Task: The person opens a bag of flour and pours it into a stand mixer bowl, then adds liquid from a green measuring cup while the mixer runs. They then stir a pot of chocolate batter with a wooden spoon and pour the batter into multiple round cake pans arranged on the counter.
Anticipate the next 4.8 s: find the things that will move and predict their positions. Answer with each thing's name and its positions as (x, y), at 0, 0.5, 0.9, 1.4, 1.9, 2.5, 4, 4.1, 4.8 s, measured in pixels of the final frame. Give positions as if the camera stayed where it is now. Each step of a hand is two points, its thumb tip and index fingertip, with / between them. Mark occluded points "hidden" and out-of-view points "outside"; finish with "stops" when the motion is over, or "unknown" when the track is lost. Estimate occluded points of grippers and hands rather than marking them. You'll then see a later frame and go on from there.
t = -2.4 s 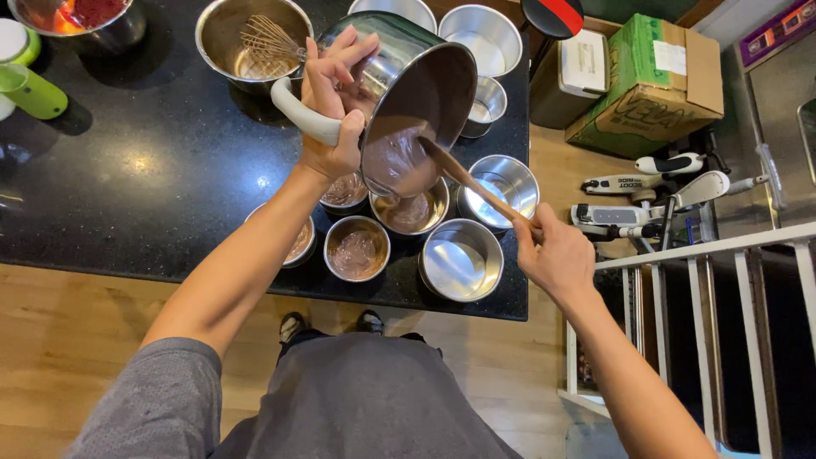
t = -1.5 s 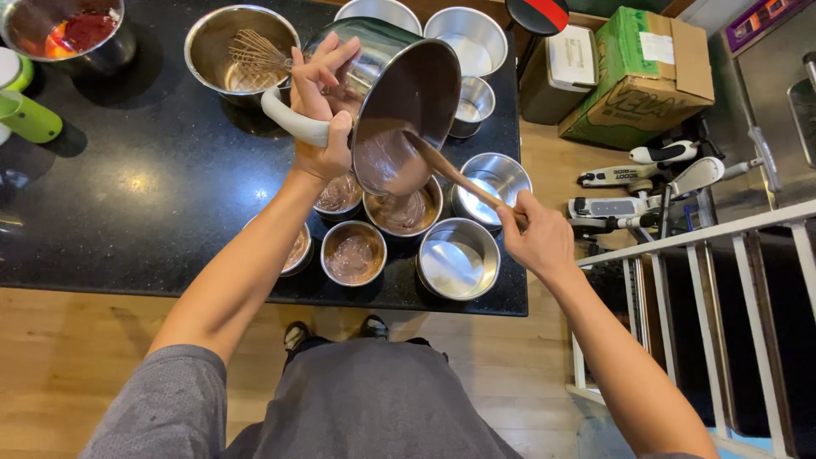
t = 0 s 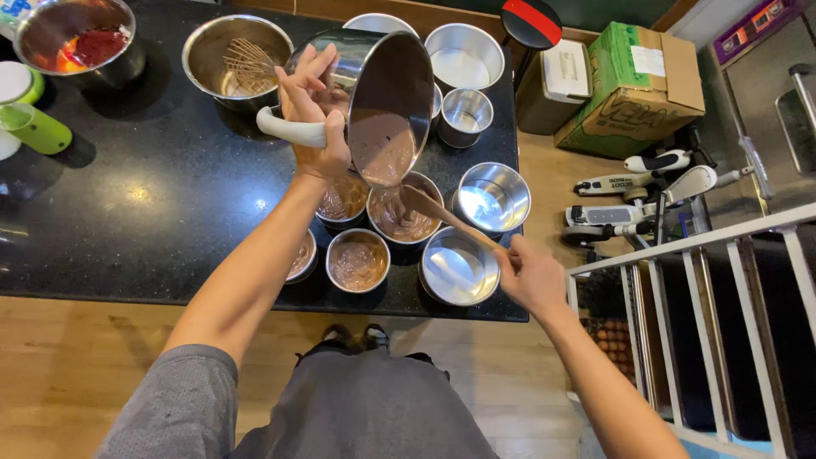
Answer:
steel mixer bowl with grey handle: (366, 99) (377, 100) (398, 119) (415, 129) (416, 130) (425, 137) (393, 125) (396, 108) (415, 59)
wooden-handled spatula: (454, 223) (474, 171) (477, 135) (487, 169) (487, 200) (480, 203) (461, 117) (477, 85) (486, 153)
left hand: (336, 109)/(290, 59) (344, 111)/(305, 60) (354, 143)/(337, 118) (388, 172)/(369, 152) (395, 176)/(378, 156) (402, 177)/(387, 159) (332, 149)/(311, 118) (344, 135)/(323, 108) (390, 117)/(383, 99)
right hand: (496, 252)/(514, 257) (525, 214)/(553, 226) (521, 171)/(546, 179) (519, 194)/(539, 201) (526, 218)/(550, 225) (519, 224)/(541, 230) (491, 139)/(513, 139) (486, 107)/(506, 108) (500, 170)/(518, 182)

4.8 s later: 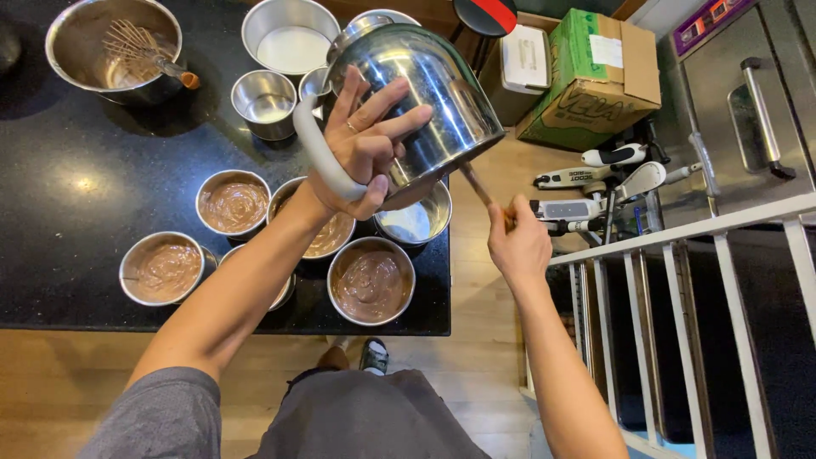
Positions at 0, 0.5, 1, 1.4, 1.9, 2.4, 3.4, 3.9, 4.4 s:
steel mixer bowl with grey handle: (411, 108) (418, 105) (425, 103) (424, 108) (432, 110) (420, 119) (416, 109) (395, 115) (393, 128)
wooden-handled spatula: (478, 186) (486, 196) (471, 197) (485, 201) (464, 203) (455, 232) (451, 232) (411, 187) (460, 173)
left hand: (381, 167)/(375, 150) (387, 164)/(381, 146) (394, 163)/(395, 155) (392, 166)/(393, 151) (394, 169)/(392, 161) (390, 174)/(391, 156) (408, 144)/(405, 123) (355, 118)/(343, 89) (325, 113)/(315, 85)
right hand: (492, 205)/(510, 218) (516, 218)/(536, 230) (489, 210)/(507, 221) (504, 211)/(529, 222) (479, 210)/(501, 219) (488, 253)/(510, 257) (490, 258)/(511, 264) (446, 226)/(461, 236) (506, 200)/(514, 197)

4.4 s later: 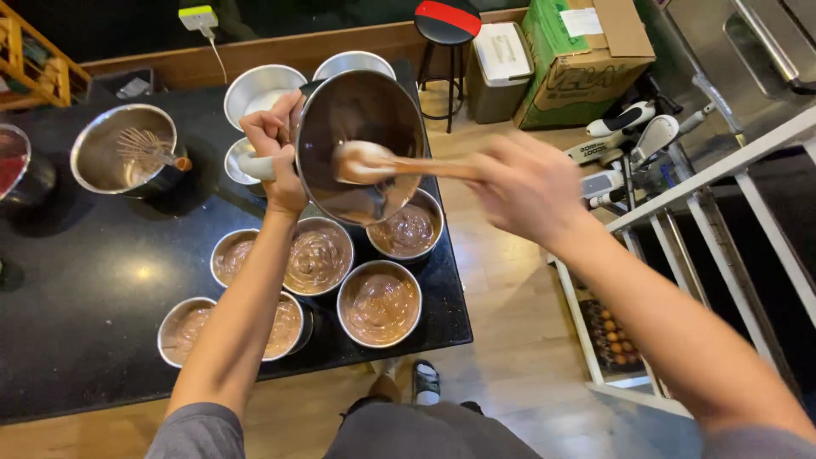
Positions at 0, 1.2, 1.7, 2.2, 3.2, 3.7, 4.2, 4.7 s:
steel mixer bowl with grey handle: (357, 143) (359, 141) (376, 139) (381, 129) (401, 105) (411, 114) (411, 121) (413, 105)
wooden-handled spatula: (418, 167) (374, 151) (404, 119) (438, 132) (497, 154) (512, 156) (481, 194) (466, 211)
left hand: (291, 147)/(275, 126) (290, 139)/(267, 125) (326, 157)/(306, 133) (359, 177)/(343, 165) (377, 176)/(363, 177) (384, 174)/(367, 177) (387, 177)/(372, 176) (389, 172)/(372, 170)
right hand: (472, 180)/(477, 175) (374, 196)/(386, 192) (412, 139)/(406, 130) (444, 169)/(452, 157) (503, 165)/(518, 175) (516, 171)/(534, 179) (508, 201)/(528, 203) (493, 222)/(510, 231)

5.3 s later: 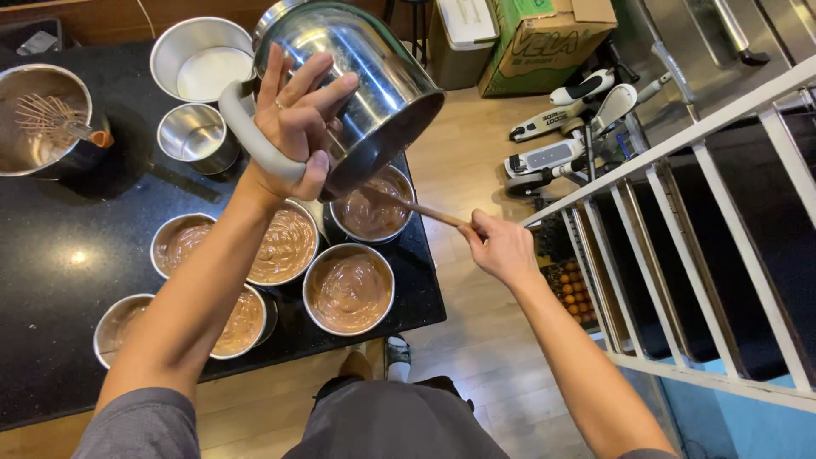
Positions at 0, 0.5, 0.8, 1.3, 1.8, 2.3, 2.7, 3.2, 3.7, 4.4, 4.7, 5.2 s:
steel mixer bowl with grey handle: (347, 92) (351, 101) (340, 106) (317, 114) (318, 100) (273, 80) (303, 112) (302, 87) (261, 75) (299, 113) (286, 111) (278, 107)
wooden-handled spatula: (426, 212) (419, 214) (421, 186) (457, 199) (406, 219) (415, 217) (374, 124) (372, 200) (416, 205) (374, 181) (445, 157) (393, 197)
left hand: (325, 144)/(313, 123) (349, 150)/(341, 135) (323, 135)/(311, 108) (289, 117)/(272, 87) (318, 127)/(294, 67) (269, 112)/(247, 71) (262, 121)/(244, 96) (268, 117)/(250, 93) (229, 100)/(203, 81) (239, 123)/(216, 93) (225, 116)/(196, 84) (246, 112)/(221, 78)
right hand: (459, 228)/(477, 231) (460, 227)/(479, 229) (455, 214)/(474, 220) (510, 216)/(526, 221) (446, 221)/(467, 234) (452, 237)/(479, 245) (422, 150)/(438, 149) (419, 214)/(442, 225) (453, 230)/(477, 238) (427, 206)/(439, 205) (512, 172)/(535, 172) (445, 202)/(470, 210)

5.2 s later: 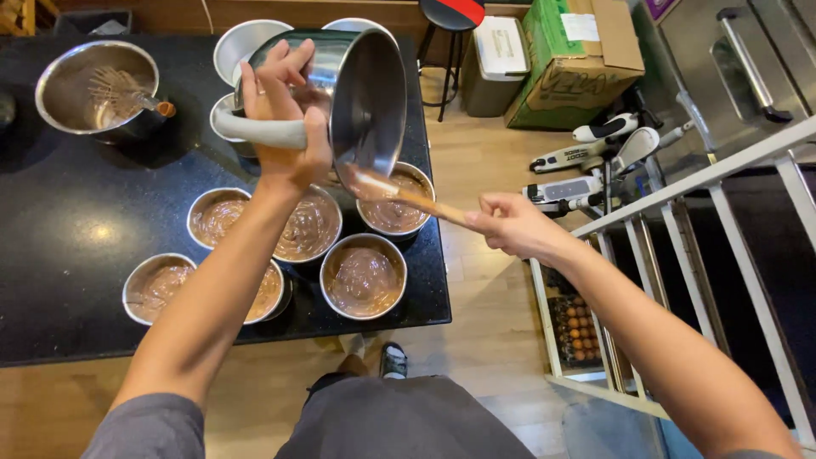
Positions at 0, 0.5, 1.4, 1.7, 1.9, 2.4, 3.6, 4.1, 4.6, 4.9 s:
steel mixer bowl with grey handle: (337, 105) (301, 98) (347, 101) (320, 115) (295, 151) (336, 223) (252, 219) (235, 201) (256, 194) (274, 207)
wooden-handled spatula: (423, 204) (440, 208) (458, 162) (396, 178) (484, 191) hidden (358, 166) (347, 243) (404, 285) (404, 269)
left hand: (308, 105)/(292, 72) (246, 104)/(220, 78) (325, 110)/(301, 62) (252, 134)/(225, 112) (217, 174)/(191, 163) (239, 248)/(206, 236) (191, 269)/(170, 236) (185, 257)/(166, 217) (245, 217)/(220, 195) (262, 229)/(244, 203)
right hand: (473, 214)/(496, 226) (476, 233)/(496, 239) (503, 187)/(534, 191) (456, 198)/(471, 193) (541, 194)/(561, 186) (360, 191)/(361, 187) (381, 207)/(395, 203) (412, 296)/(422, 312) (438, 322)/(459, 334) (443, 310)/(467, 324)

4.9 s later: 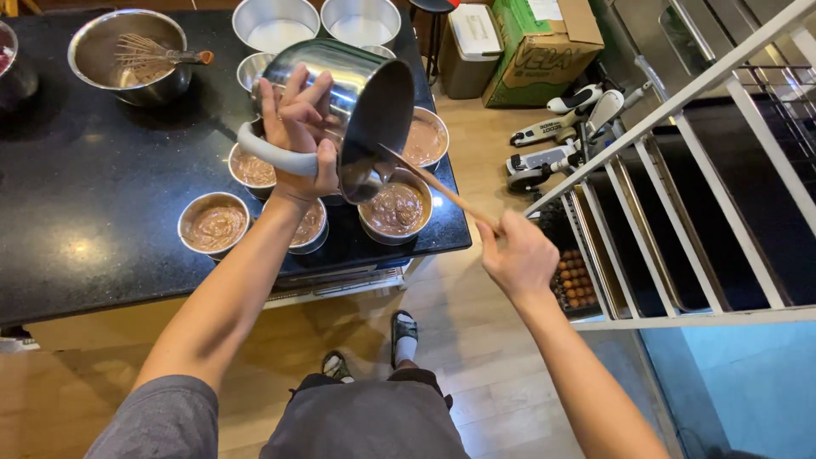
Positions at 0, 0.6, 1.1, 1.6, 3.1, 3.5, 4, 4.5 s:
steel mixer bowl with grey handle: (339, 115) (359, 105) (334, 101) (356, 99) (312, 118) (321, 132) (313, 104) (295, 133)
wooden-handled spatula: (441, 189) (415, 218) (438, 219) (429, 189) (448, 186) (407, 86) (427, 199) (464, 213)
left hand: (330, 134)/(312, 113) (351, 142)/(339, 122) (329, 129)/(314, 102) (344, 133)/(331, 111) (259, 122)/(241, 99) (269, 121)/(255, 89) (275, 104)/(256, 83) (210, 139)/(199, 132)
right hand: (480, 222)/(502, 232) (449, 233)/(464, 251) (469, 247)/(490, 257) (462, 207)/(481, 218) (499, 200)/(518, 197) (451, 110)/(467, 109) (471, 232)/(495, 240) (513, 236)/(538, 243)

